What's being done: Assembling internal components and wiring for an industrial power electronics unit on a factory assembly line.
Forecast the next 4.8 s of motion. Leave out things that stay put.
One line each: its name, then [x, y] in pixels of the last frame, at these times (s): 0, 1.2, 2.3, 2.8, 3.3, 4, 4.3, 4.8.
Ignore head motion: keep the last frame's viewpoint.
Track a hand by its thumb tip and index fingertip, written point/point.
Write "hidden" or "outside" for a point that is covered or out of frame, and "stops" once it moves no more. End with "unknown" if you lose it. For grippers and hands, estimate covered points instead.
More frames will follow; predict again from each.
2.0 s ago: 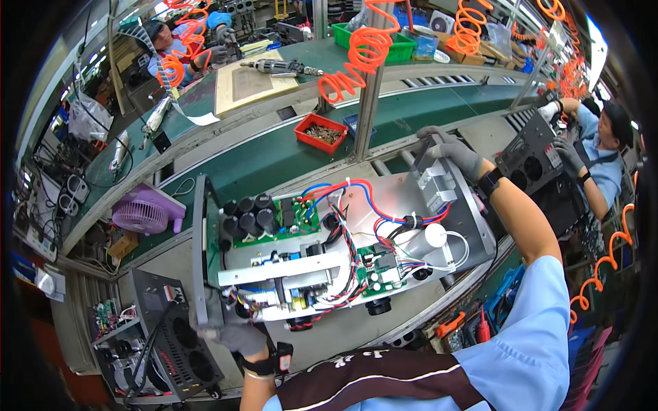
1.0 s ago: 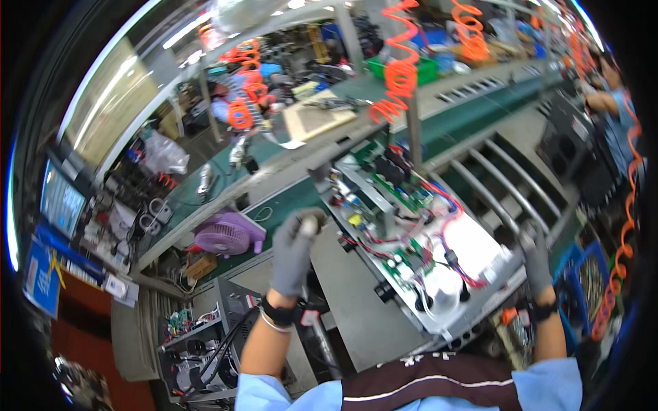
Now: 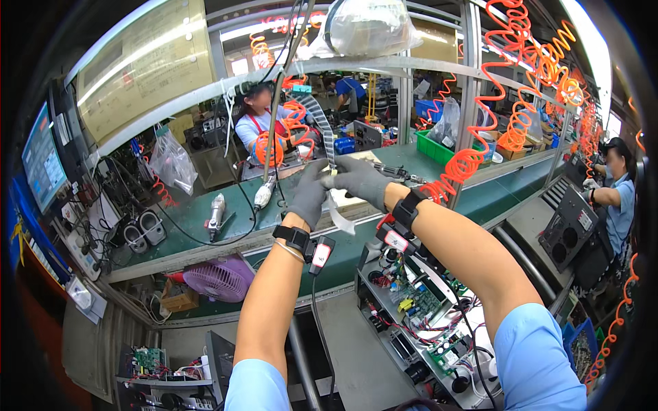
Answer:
grey open-frame power electronics unit: [432, 313] [432, 313] [432, 313] [432, 313] [504, 342] [478, 324] [470, 324] [455, 313]
long white barcode label strip: [330, 164] [325, 176] [333, 155] [293, 181] [323, 153] stops
small barcode sticker: hidden hidden hidden hidden [547, 372] [510, 354] [510, 356] hidden
left hand: [329, 180]/[325, 162] [326, 195]/[331, 190] [348, 169]/[353, 173] [333, 206]/[326, 195] [512, 388]/[516, 351] [496, 379]/[511, 347] [493, 381]/[508, 349] [492, 381]/[504, 352]
right hand: [326, 180]/[330, 161] [349, 180]/[354, 159] [375, 199]/[369, 192] [611, 289]/[604, 276] [555, 371]/[557, 353] [512, 355]/[522, 345] [511, 356]/[521, 347] [523, 350]/[527, 333]

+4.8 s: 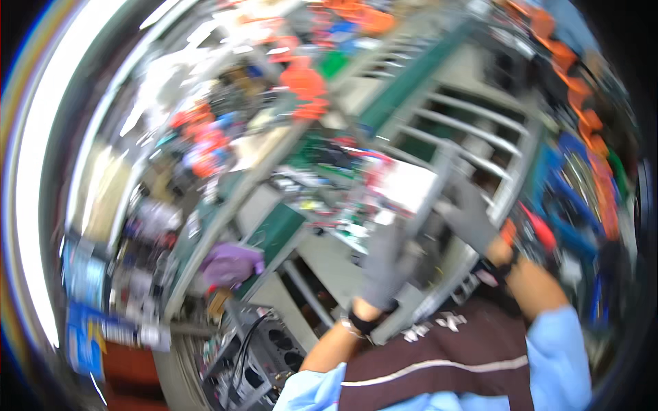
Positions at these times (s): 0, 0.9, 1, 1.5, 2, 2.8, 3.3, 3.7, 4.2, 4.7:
long white barcode label strip: [214, 148] [214, 148] [214, 148] [214, 148] [209, 150] [238, 201] [253, 205] [260, 201] [258, 206] [257, 206]
left hand: [416, 247]/[405, 213] [398, 216]/[388, 191] [335, 196]/[329, 180] [231, 157]/[219, 155] [242, 158]/[244, 153] [243, 215]/[243, 194] [252, 214]/[255, 209] [258, 206]/[260, 202] [253, 209]/[256, 206] [253, 208]/[255, 206]

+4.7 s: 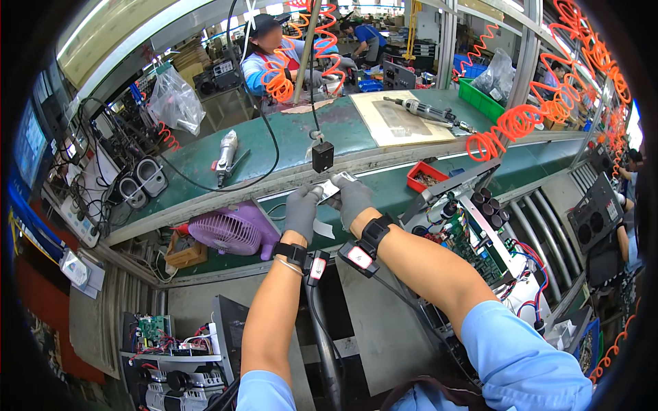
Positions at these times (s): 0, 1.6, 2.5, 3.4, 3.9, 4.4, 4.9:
long white barcode label strip: [328, 190] [342, 196] [353, 204] [367, 207] [367, 210] [369, 211] [372, 215]
left hand: [320, 189]/[322, 186] [336, 195]/[336, 194] [346, 200]/[345, 197] [357, 197]/[359, 190] [358, 200]/[361, 191] [359, 202]/[362, 193] [360, 207]/[366, 192]
right hand: [333, 178]/[336, 180] [348, 191]/[345, 187] [364, 178]/[362, 178] [379, 169]/[375, 165] stops

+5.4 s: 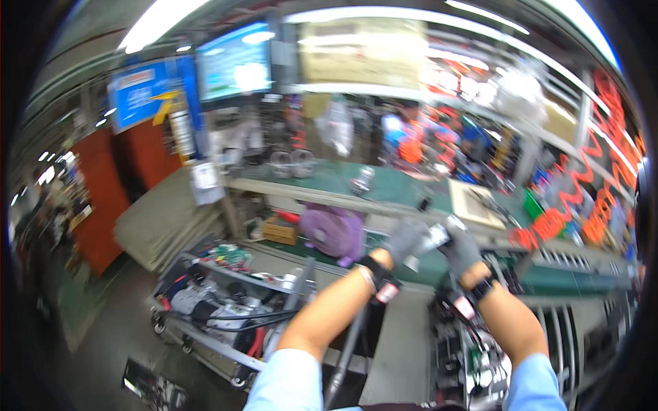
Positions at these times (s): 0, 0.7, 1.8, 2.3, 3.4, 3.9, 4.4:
long white barcode label strip: [436, 236] [431, 234] [430, 240] [464, 197] [445, 212] [454, 191] [471, 184]
left hand: [425, 242]/[426, 238] [418, 232]/[421, 234] [428, 235]/[428, 236] [434, 220]/[436, 219] [444, 206]/[447, 207] [438, 198]/[445, 198] [436, 196]/[442, 199]
right hand: [444, 230]/[442, 221] [429, 232]/[431, 225] [436, 229]/[435, 228] [454, 185]/[449, 188] [451, 200]/[447, 184] [447, 199]/[447, 187] [464, 172]/[456, 175]

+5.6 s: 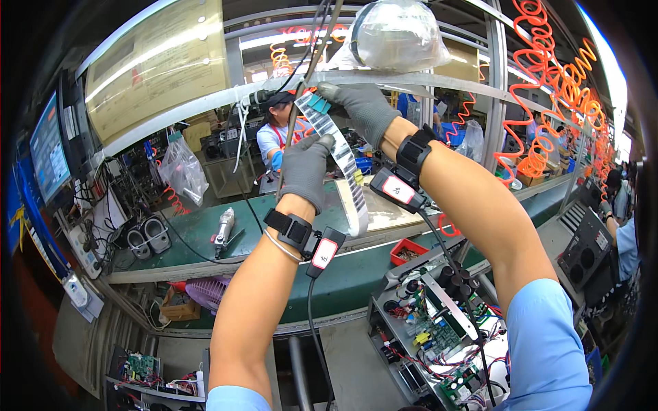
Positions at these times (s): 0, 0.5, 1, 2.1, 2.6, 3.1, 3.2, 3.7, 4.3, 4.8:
long white barcode label strip: [342, 154] [356, 173] [572, 328] hidden hidden hidden hidden hidden hidden hidden
left hand: [329, 135]/[330, 136] [349, 211]/[331, 187] outside/[507, 401] outside outside outside outside outside outside outside
right hand: [321, 88]/[317, 96] [584, 306]/[555, 284] unknown

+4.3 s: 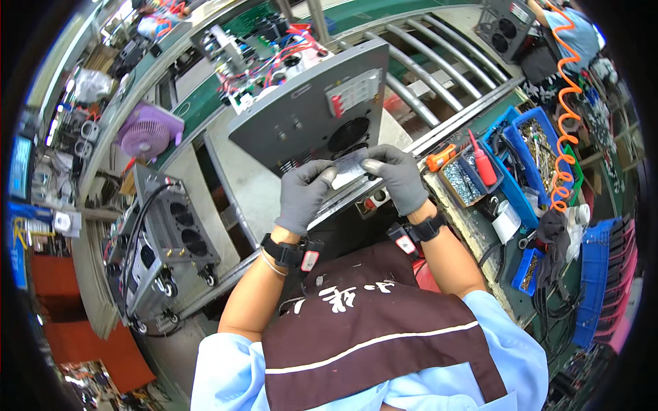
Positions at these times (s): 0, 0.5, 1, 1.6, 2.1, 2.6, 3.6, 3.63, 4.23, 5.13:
silver rating label: [349, 166] [296, 150] [295, 142] [296, 141] [305, 149] [295, 139] stops
left hand: [333, 172]/[335, 168] [237, 183]/[244, 177] [244, 184]/[251, 178] [282, 166]/[269, 151] [276, 155]/[265, 140] [275, 154]/[264, 140] [285, 155]/[263, 136] [286, 153]/[262, 135] [234, 166]/[262, 139] [263, 161]/[239, 138]
right hand: [368, 164]/[365, 153] [318, 140]/[315, 133] [319, 137]/[318, 127] [321, 137]/[321, 131] [331, 134]/[329, 126] [317, 124]/[315, 117] [333, 138]/[328, 117] [331, 140]/[322, 120] [389, 164]/[375, 146] [573, 302]/[574, 299]

